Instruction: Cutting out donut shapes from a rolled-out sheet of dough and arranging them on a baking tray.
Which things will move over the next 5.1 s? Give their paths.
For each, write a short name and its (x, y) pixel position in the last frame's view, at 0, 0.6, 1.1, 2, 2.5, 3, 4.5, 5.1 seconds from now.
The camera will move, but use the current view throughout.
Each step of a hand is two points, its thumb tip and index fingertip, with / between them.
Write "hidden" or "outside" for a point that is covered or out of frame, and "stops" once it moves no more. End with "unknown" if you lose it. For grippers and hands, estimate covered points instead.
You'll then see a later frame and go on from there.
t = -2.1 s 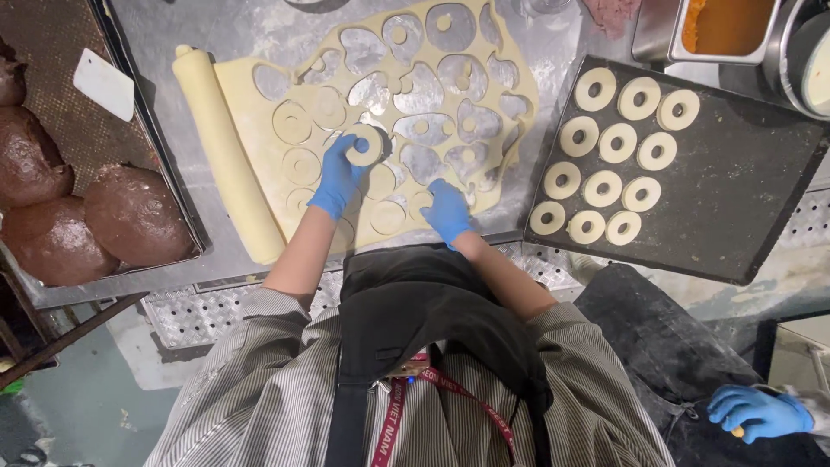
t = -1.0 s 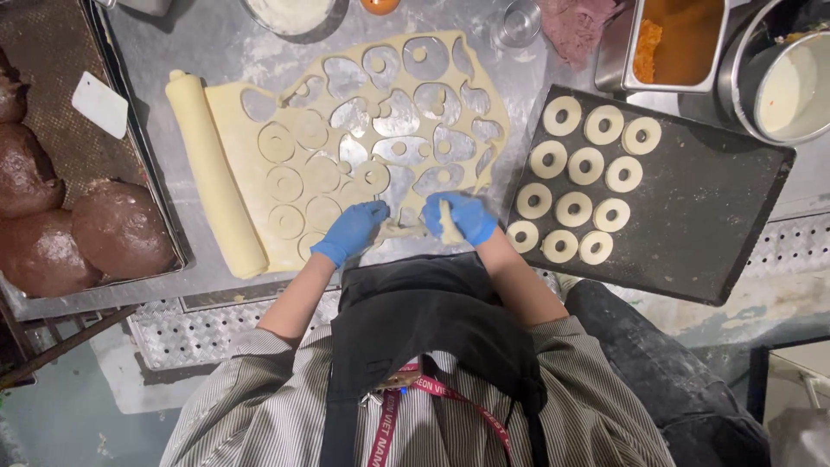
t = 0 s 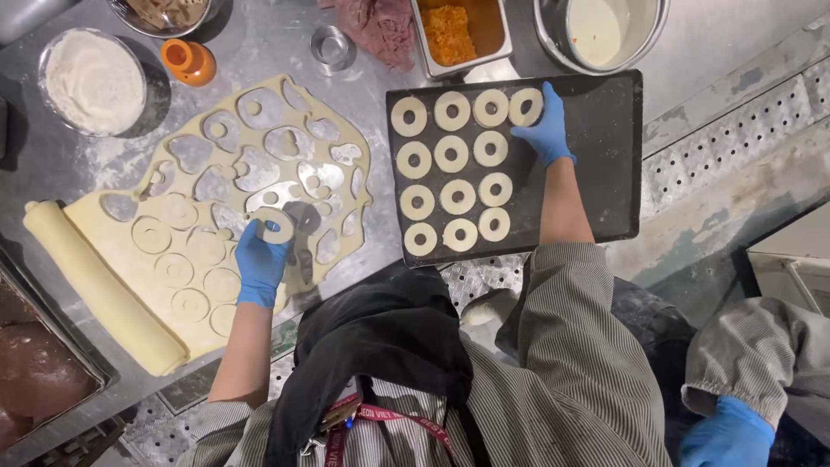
raw dough ring: (271, 226) (469, 161) (543, 157) (533, 161) stops
raw dough ring: hidden hidden hidden (266, 267) (266, 264) (540, 195) (529, 201) (529, 201)
raw dough ring: hidden hidden hidden (206, 213) (198, 218) (218, 234) (528, 238) (528, 238)
left hand: (254, 226)/(264, 213) (457, 175)/(452, 144) (251, 222)/(243, 208) (150, 203)/(147, 201) (199, 219)/(187, 221) (204, 238)/(208, 225) (190, 242)/(196, 223) (129, 235)/(127, 225)
right hand: (512, 128)/(546, 82) (475, 164)/(465, 151) (551, 153)/(569, 149) (275, 248)/(271, 235) (273, 268)/(261, 259) (542, 192)/(550, 180) (538, 146)/(547, 134) (247, 237)/(241, 230)

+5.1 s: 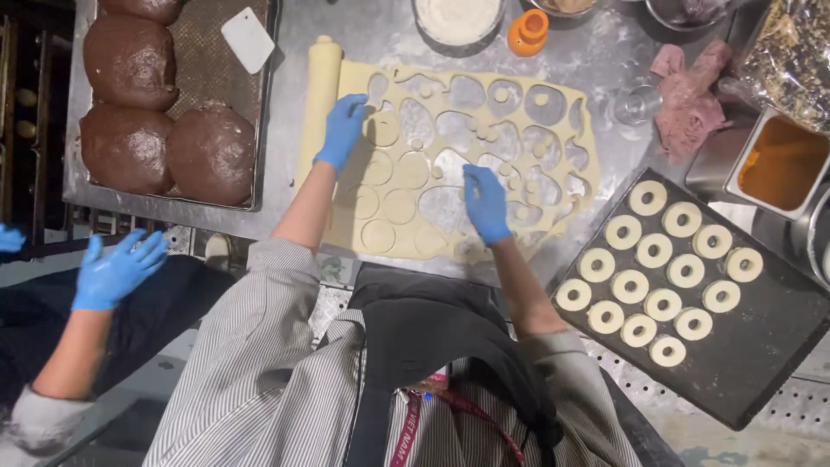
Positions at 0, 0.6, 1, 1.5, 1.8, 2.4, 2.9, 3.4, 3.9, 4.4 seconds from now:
raw dough ring: (411, 170) (421, 177) (537, 233) (707, 301) (737, 285) (773, 263) stops
raw dough ring: (381, 128) (381, 128) (367, 118) (429, 157) (480, 186) (667, 261) (723, 312) (746, 283) stops
left hand: (361, 106)/(364, 98) (369, 97)/(367, 97) (368, 122)/(365, 115) (417, 146)/(431, 139) (464, 174)/(478, 169) (660, 240)/(660, 242) (574, 194)/(577, 183) (326, 151)/(327, 148) (329, 168)/(330, 163) (331, 177)/(335, 170)
right hand: (467, 178)/(466, 169) (426, 186)/(423, 174) (538, 232)/(542, 220) (715, 303)/(719, 293) (733, 285)/(759, 285) (687, 264)/(686, 244) (731, 309)/(746, 305) (620, 213)/(627, 202) (389, 140)/(383, 129) (372, 112)/(371, 105)

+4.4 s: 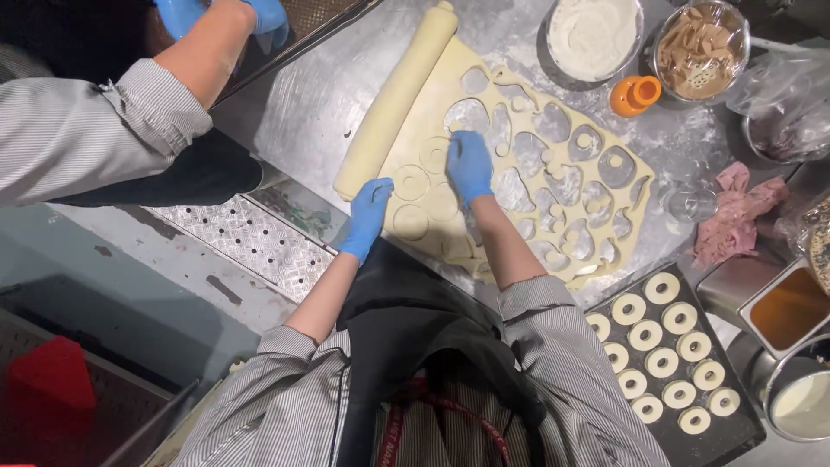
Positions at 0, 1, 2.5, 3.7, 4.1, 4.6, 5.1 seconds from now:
raw dough ring: (437, 154) (430, 158) (601, 325) (663, 419) stops
raw dough ring: hidden hidden hidden hidden (465, 241) (465, 240) (560, 292)
raw dough ring: (431, 213) (431, 213) (431, 213) (431, 213) (444, 191) (444, 184) (454, 187)
left hand: (384, 187)/(389, 181) (406, 176)/(413, 134) (407, 196)/(391, 186) (414, 216)/(412, 188) (452, 185)/(452, 174) (439, 197)/(442, 181) (445, 179)/(450, 166)
right hand: (453, 142)/(455, 135) (417, 166)/(417, 154) (604, 330)/(600, 320) (549, 254)/(550, 246) (485, 243)/(487, 228) (457, 240)/(472, 228) (559, 290)/(559, 278)

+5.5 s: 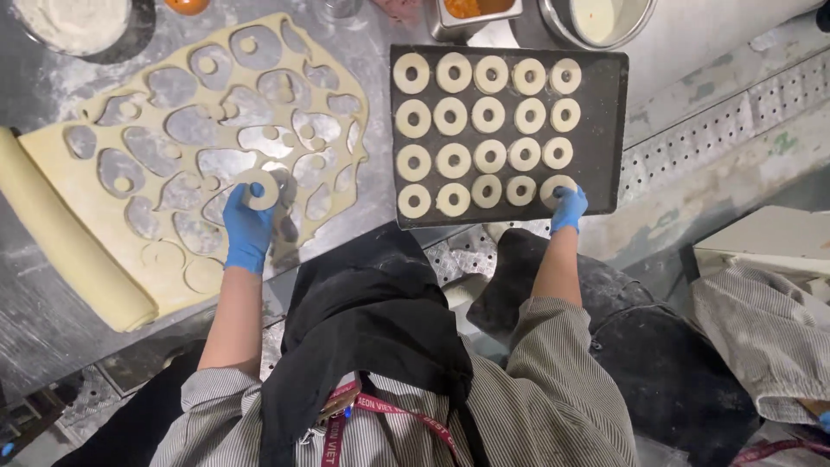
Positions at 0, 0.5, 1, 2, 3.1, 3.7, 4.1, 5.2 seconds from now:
raw dough ring: (558, 191) (571, 174) stops
raw dough ring: (257, 189) (535, 135) (619, 84) (601, 56) stops
raw dough ring: (204, 274) (204, 274) (204, 274) (204, 274) (243, 203) (589, 108) (598, 93) (609, 90)
left hand: (241, 187)/(251, 174) (517, 125)/(515, 112) (321, 164)/(321, 156) (205, 280)/(201, 273) (205, 277)/(202, 269) (203, 218)/(176, 220) (241, 202)/(215, 190) (241, 245)/(204, 240)
right hand: (561, 190)/(567, 178) (533, 132)/(527, 117) (595, 95)/(617, 83) (228, 242)/(218, 235) (262, 204)/(252, 195) (595, 104)/(593, 101) (589, 94)/(603, 80) (233, 203)/(227, 197)

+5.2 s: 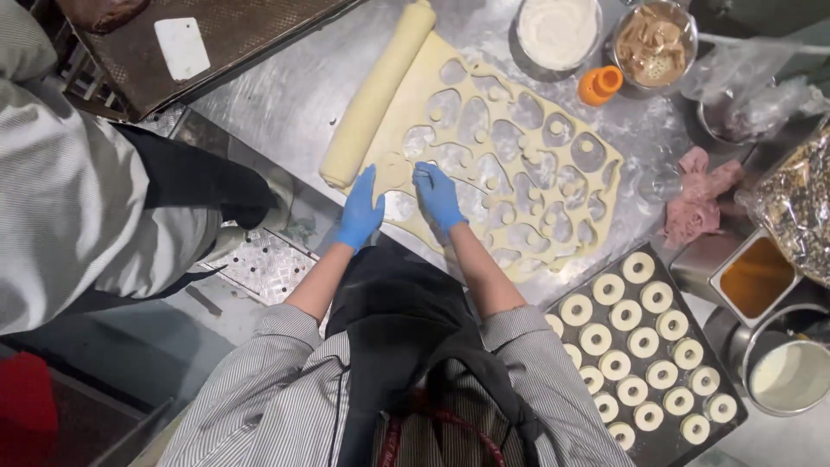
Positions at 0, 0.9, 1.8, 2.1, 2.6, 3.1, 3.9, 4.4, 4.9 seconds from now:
black baking tray: (635, 359) (635, 359) (635, 359) (635, 359) (635, 359) (635, 359) (635, 359) (635, 359) (641, 390)
raw dough ring: (393, 169) (393, 169) (392, 175) (396, 171) (437, 164) (481, 172) (615, 342) outside outside
left hand: (382, 196)/(372, 166) (391, 200)/(377, 161) (384, 195)/(385, 161) (381, 195)/(378, 160) (400, 196)/(396, 167) (466, 166)/(477, 161) (535, 266)/(540, 253) (518, 275)/(516, 266) (528, 271)/(520, 262)
right hand: (418, 174)/(418, 165) (389, 165)/(407, 156) (389, 187)/(392, 184) (389, 187)/(404, 164) (447, 177)/(437, 163) (487, 172)/(492, 165) (562, 308)/(563, 292) (613, 425)/(626, 428) (623, 449)/(611, 455)

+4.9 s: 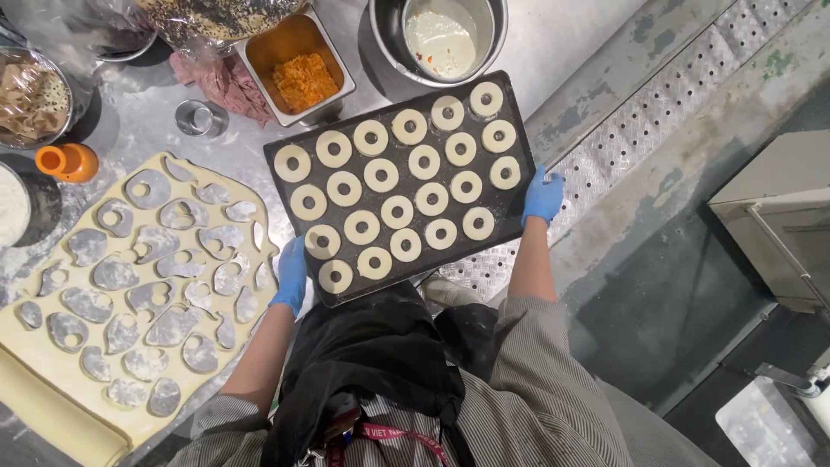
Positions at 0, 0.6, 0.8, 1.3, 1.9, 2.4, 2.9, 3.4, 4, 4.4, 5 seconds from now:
black baking tray: (402, 185) (415, 209) (430, 248) (514, 321) (562, 363) (642, 404) outside outside outside hidden hidden
left hand: (298, 238)/(301, 234) (286, 210)/(299, 222) (300, 208)/(309, 216) (401, 243)/(390, 254) (436, 298)/(429, 310) (494, 346)/(500, 347) (566, 369)/(576, 369) outside outside (247, 424)/(259, 422) outside
right hand: (540, 166)/(551, 175) (537, 225)/(535, 242) (529, 302)/(527, 311) (592, 428)/(583, 433) outside outside outside outside outside (438, 366)/(419, 350) (118, 370)/(122, 362)

